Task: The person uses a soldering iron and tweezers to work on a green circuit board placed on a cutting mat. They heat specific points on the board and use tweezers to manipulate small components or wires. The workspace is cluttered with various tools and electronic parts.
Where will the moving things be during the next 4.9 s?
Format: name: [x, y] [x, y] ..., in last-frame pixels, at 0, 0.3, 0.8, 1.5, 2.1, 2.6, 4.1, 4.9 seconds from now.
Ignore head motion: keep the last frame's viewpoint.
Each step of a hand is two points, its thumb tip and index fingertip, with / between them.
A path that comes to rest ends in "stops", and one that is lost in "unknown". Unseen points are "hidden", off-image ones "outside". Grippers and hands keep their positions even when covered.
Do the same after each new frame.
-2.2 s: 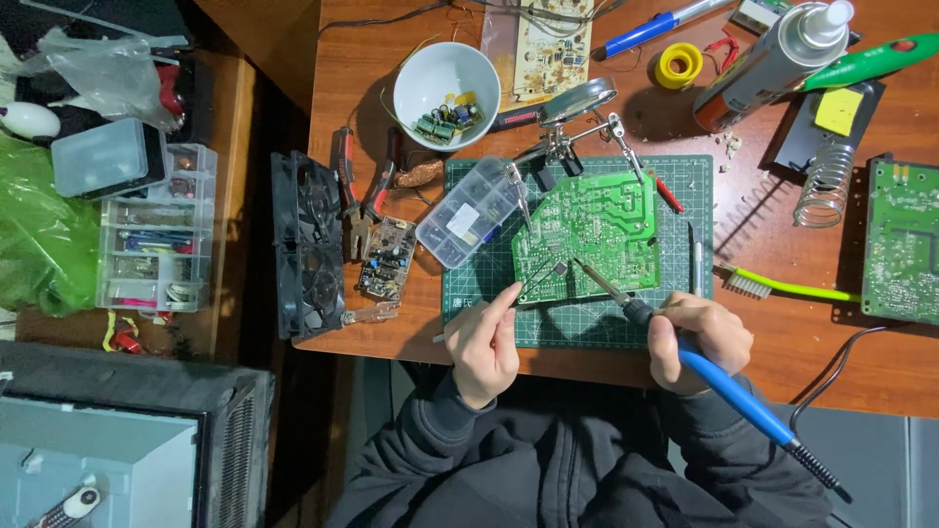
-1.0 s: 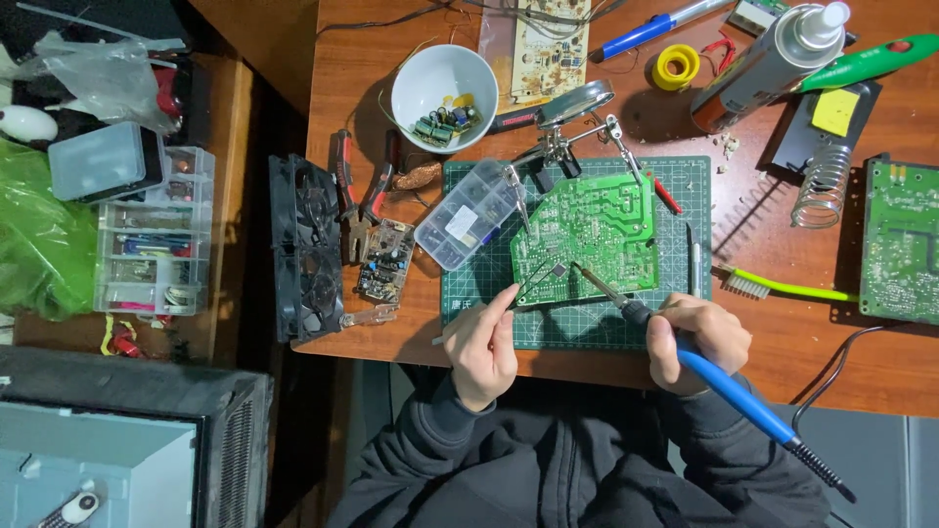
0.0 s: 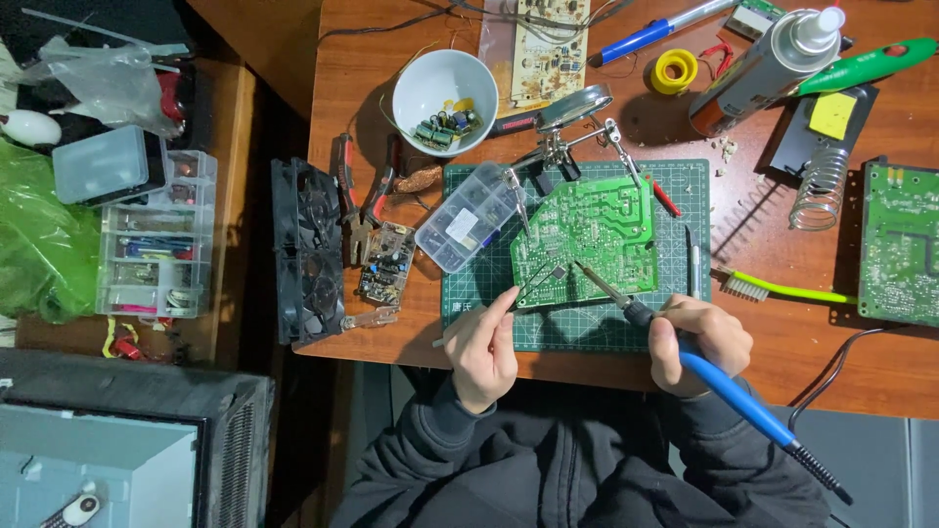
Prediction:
blue soldering iron: [700, 367] [697, 365] [699, 367] [700, 367] [698, 367] [707, 372] [725, 377] [812, 388]
black tweezers: [518, 295] [520, 297] [521, 302] [511, 306] [509, 303] [509, 303] [515, 314] [590, 322]
left hand: [501, 315]/[517, 290] [503, 319]/[517, 296] [498, 327]/[501, 309] [495, 326]/[505, 315] [495, 327]/[505, 302] [492, 328]/[504, 303] [493, 328]/[505, 322] [579, 331]/[592, 313]
right hand: [659, 313]/[656, 331] [656, 311]/[653, 329] [655, 311]/[653, 327] [659, 312]/[655, 329] [656, 311]/[654, 327] [674, 322]/[670, 332] [700, 332]/[690, 336] [800, 352]/[798, 352]

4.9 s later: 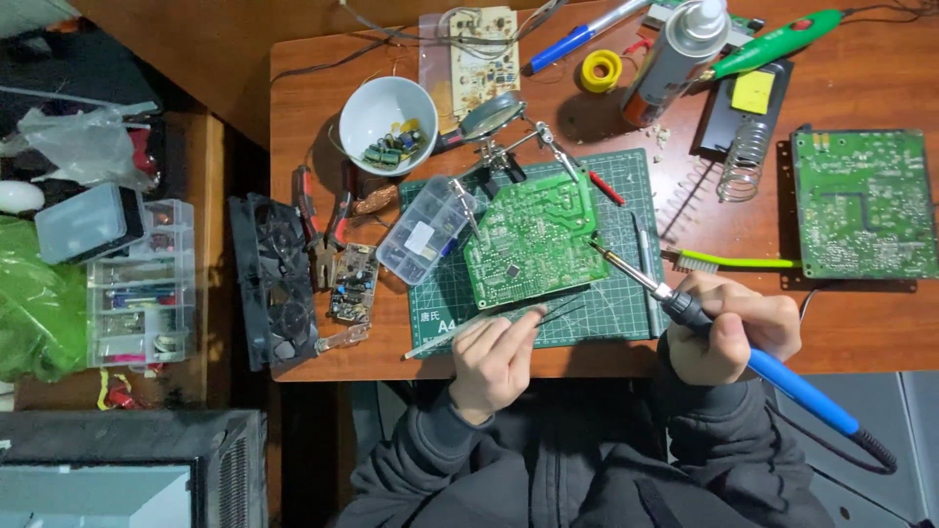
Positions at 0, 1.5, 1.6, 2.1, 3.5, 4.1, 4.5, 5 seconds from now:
blue soldering iron: [745, 351] [735, 349] [733, 349] [730, 349] [670, 342] stops
black tweezers: [544, 315] [578, 303] [578, 302] [584, 296] [484, 283] [469, 282] stops
left hand: [535, 326]/[545, 306] [568, 324]/[595, 289] [568, 323]/[595, 290] [568, 321]/[596, 292] [475, 301]/[482, 277] [462, 300]/[463, 277] [456, 300]/[455, 280] [457, 300]/[454, 277]
right hand: [729, 316]/[730, 318] [716, 311]/[705, 307] [714, 311]/[704, 307] [714, 312]/[702, 308] [641, 301]/[644, 303] [643, 307]/[643, 304] stops

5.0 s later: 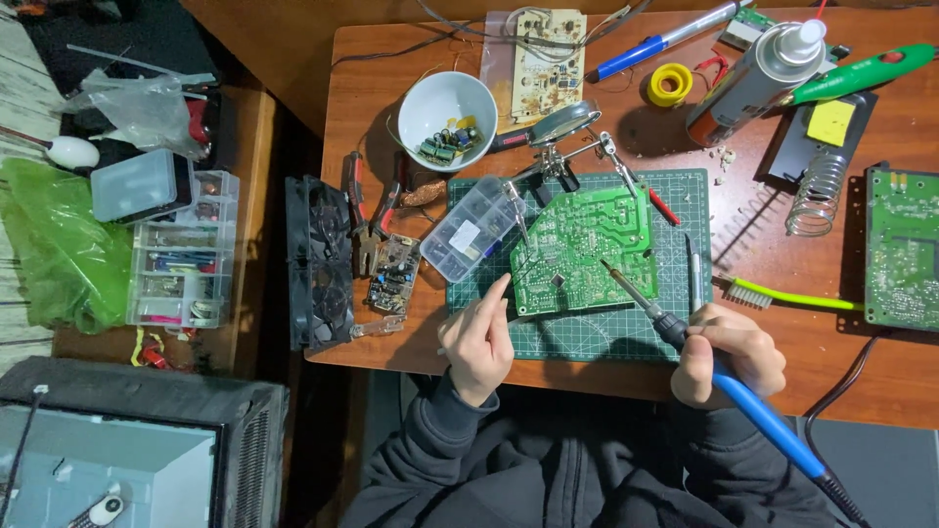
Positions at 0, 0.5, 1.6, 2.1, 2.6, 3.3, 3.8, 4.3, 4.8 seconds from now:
blue soldering iron: [725, 381] [721, 381] [718, 379] [716, 379] [715, 379] [671, 355] [652, 359] [657, 355] [665, 360]
black tweezers: [511, 282] [502, 283] [502, 287] [501, 289] [496, 291] [477, 282] [480, 263] [482, 266] [486, 278]
left hand: [500, 304]/[502, 281] [492, 304]/[494, 283] [494, 300]/[495, 284] [495, 303]/[495, 285] [488, 303]/[489, 287] [475, 295]/[479, 298] [473, 295]/[480, 265] [477, 299]/[479, 256] [480, 295]/[483, 279]
right hand: [698, 335]/[699, 338] [694, 335]/[695, 336] [689, 332]/[693, 335] [689, 334]/[693, 335] [689, 334]/[691, 338] [627, 314]/[639, 326] [610, 316]/[610, 328] [616, 305]/[616, 320] [620, 308]/[619, 322]

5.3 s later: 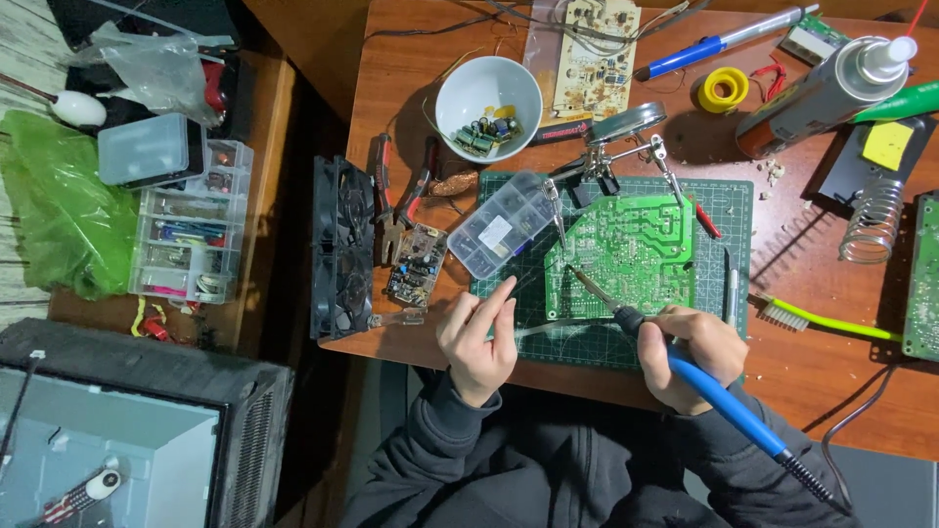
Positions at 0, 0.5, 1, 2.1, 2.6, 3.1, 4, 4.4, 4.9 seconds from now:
left hand: [506, 299]/[516, 281] [506, 300]/[515, 282] [506, 301]/[515, 283] [507, 301]/[516, 283] [504, 299]/[521, 299] [517, 305]/[531, 308] stops

